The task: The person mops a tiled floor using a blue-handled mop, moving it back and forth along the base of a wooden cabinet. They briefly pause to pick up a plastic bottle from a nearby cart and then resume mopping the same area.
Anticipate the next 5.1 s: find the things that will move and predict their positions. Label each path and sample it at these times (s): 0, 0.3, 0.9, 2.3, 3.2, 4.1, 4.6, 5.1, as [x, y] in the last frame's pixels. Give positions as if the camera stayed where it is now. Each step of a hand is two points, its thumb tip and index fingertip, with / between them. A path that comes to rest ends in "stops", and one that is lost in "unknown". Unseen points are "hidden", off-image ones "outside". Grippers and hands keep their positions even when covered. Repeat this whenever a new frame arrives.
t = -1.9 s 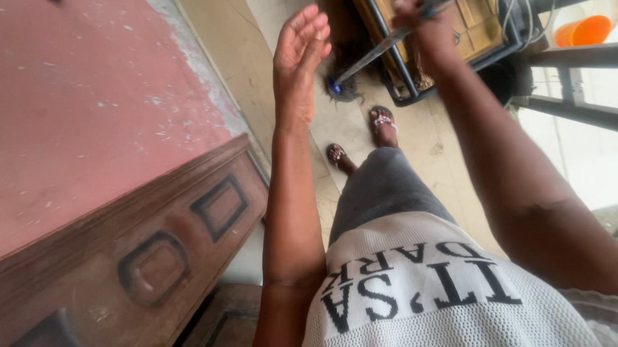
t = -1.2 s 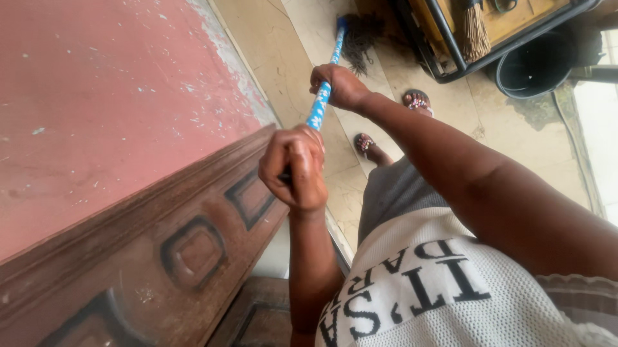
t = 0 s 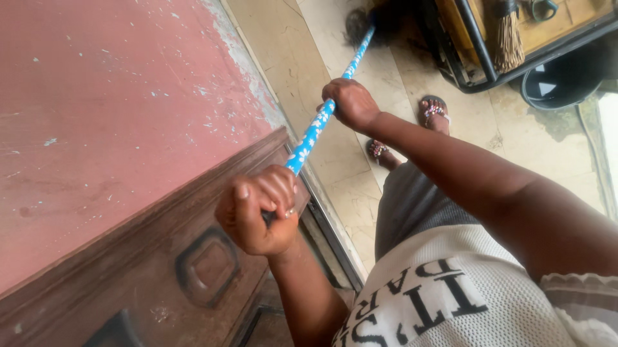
mop with blue floral handle: [327, 108] [335, 95] [329, 87] [378, 143] [405, 189] [417, 175] [420, 170] [414, 191]
left hand: [246, 191]/[267, 212] [339, 187]/[338, 208] [237, 178]/[267, 198] [349, 274]/[336, 280] [356, 307]/[363, 324] [397, 310]/[399, 325] [421, 304]/[422, 320] [395, 328]/[395, 339]
right hand: [321, 108]/[330, 100] [323, 92]/[333, 88] [321, 86]/[332, 80] [358, 118]/[370, 121] [378, 154]/[388, 155] [381, 138]/[390, 138] [384, 130]/[395, 128] [373, 148]/[388, 151]

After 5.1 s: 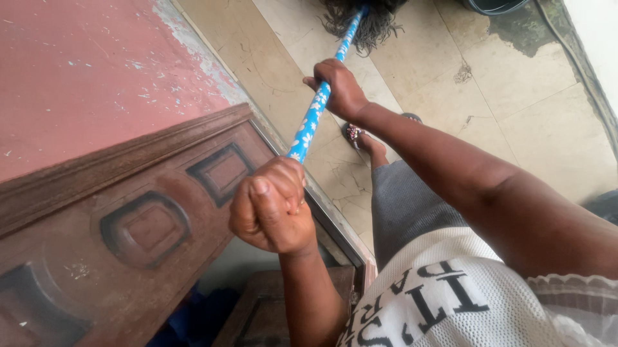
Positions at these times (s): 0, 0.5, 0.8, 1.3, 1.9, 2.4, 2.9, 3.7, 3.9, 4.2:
mop with blue floral handle: [323, 93] [318, 73] [314, 101] [328, 73] [313, 106] [305, 76] [308, 105] [297, 116] [296, 128] [298, 116]
left hand: [258, 178]/[280, 205] [287, 143]/[306, 169] [235, 196]/[261, 222] [320, 155]/[335, 175] [234, 205]/[264, 232] [315, 144]/[326, 158] [255, 200]/[282, 224] [275, 196]/[297, 215] [320, 171]/[325, 195] [290, 184]/[310, 202]
right hand: [306, 84]/[322, 84] [305, 69]/[315, 64] [307, 96]/[318, 94] [317, 68]/[326, 63] [304, 98]/[316, 97] [295, 78]/[300, 69] [306, 103]/[313, 96] [293, 108]/[299, 104] [288, 128]/[294, 121] [295, 114]/[302, 107]

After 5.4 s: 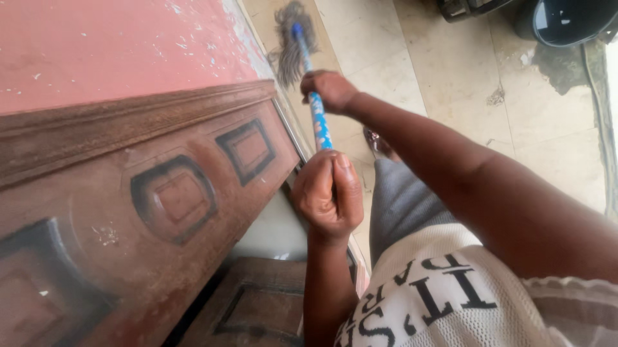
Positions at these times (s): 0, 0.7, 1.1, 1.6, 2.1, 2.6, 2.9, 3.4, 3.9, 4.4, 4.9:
mop with blue floral handle: [316, 101] [321, 14] [273, 33] outside [331, 17] [303, 43] [269, 53] outside outside outside outside
left hand: [341, 154]/[347, 175] [267, 52]/[287, 88] [274, 19]/[291, 49] outside/[284, 33] [249, 58]/[277, 92] [233, 106]/[264, 132] [252, 88]/[278, 109] [248, 8]/[262, 37] outside/[246, 23] [205, 29]/[227, 50] [204, 8]/[225, 30]
right hand: [307, 102]/[312, 96] [324, 28]/[328, 24] [277, 65]/[279, 59] [338, 9]/[344, 8] [340, 29]/[343, 25] [314, 45]/[315, 43] [276, 65]/[277, 61] [264, 28]/[269, 22] outside [250, 1]/outside [248, 21]/[248, 13]

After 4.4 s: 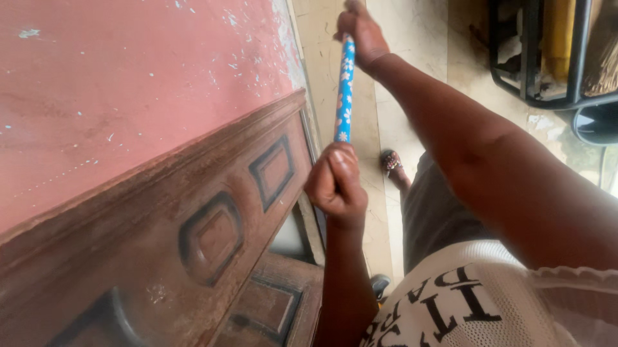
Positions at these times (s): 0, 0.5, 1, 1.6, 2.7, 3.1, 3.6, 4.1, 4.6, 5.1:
mop with blue floral handle: [348, 58] [334, 61] [425, 64] [325, 155] [458, 226] [460, 231] [463, 235] [464, 232] [473, 218] [450, 212]
left hand: [336, 152]/[350, 175] [348, 142]/[359, 162] [373, 147]/[380, 179] [308, 274]/[320, 290] outside outside outside outside outside [450, 336]/outside
right hand: [339, 38]/[343, 36] [328, 56]/[330, 48] [417, 46]/[423, 40] [316, 125]/[322, 122] [432, 169]/[436, 166] [431, 173]/[433, 165] [422, 174]/[435, 168] [422, 172]/[434, 171] [432, 159]/[441, 159] [410, 161]/[424, 158]

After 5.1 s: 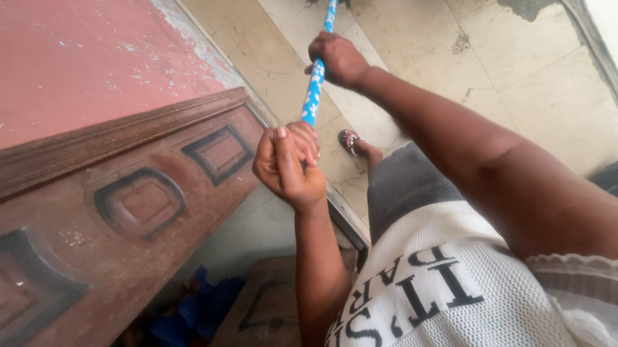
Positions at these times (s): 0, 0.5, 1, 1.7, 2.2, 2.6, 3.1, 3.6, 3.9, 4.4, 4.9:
mop with blue floral handle: [318, 71] [330, 72] [337, 45] [333, 82] [339, 79] [332, 50] [331, 82] [320, 44] [323, 73] [319, 70] [317, 53]
left hand: [279, 129]/[297, 155] [312, 154]/[328, 170] [361, 109]/[363, 134] [289, 134]/[308, 167] [327, 148]/[339, 165] [333, 112]/[343, 133] [285, 139]/[302, 172] [316, 107]/[329, 123] [258, 134]/[282, 167] [288, 141]/[306, 162] [285, 121]/[305, 145]
right hand: [312, 72]/[321, 62] [315, 71]/[327, 64] [323, 43]/[331, 37] [324, 81]/[334, 74] [325, 75]/[334, 71] [322, 52]/[328, 43] [318, 77]/[330, 73] [312, 46]/[319, 37] [315, 75]/[325, 68] [308, 64]/[320, 61] [311, 55]/[319, 48]

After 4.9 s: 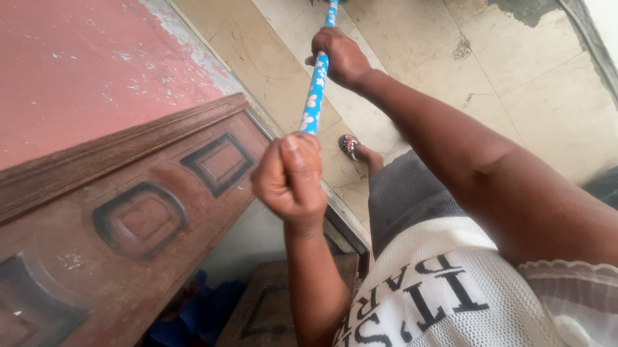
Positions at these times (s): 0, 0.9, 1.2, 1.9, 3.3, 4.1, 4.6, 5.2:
mop with blue floral handle: [321, 66] [281, 114] [277, 135] [320, 94] [288, 95] [247, 55] [242, 52] [239, 64]
left hand: [290, 142]/[310, 165] [247, 203]/[274, 218] [318, 173]/[325, 194] [320, 184]/[329, 201] [275, 174]/[286, 191] [233, 122]/[249, 137] [174, 129]/[210, 151] [110, 133]/[156, 156]
right hand: [312, 63]/[321, 56] [278, 102]/[285, 98] [274, 135]/[280, 127] [320, 78]/[326, 73] [297, 78]/[302, 72] [258, 54]/[260, 48] [256, 56]/[265, 51] [259, 77]/[269, 71]

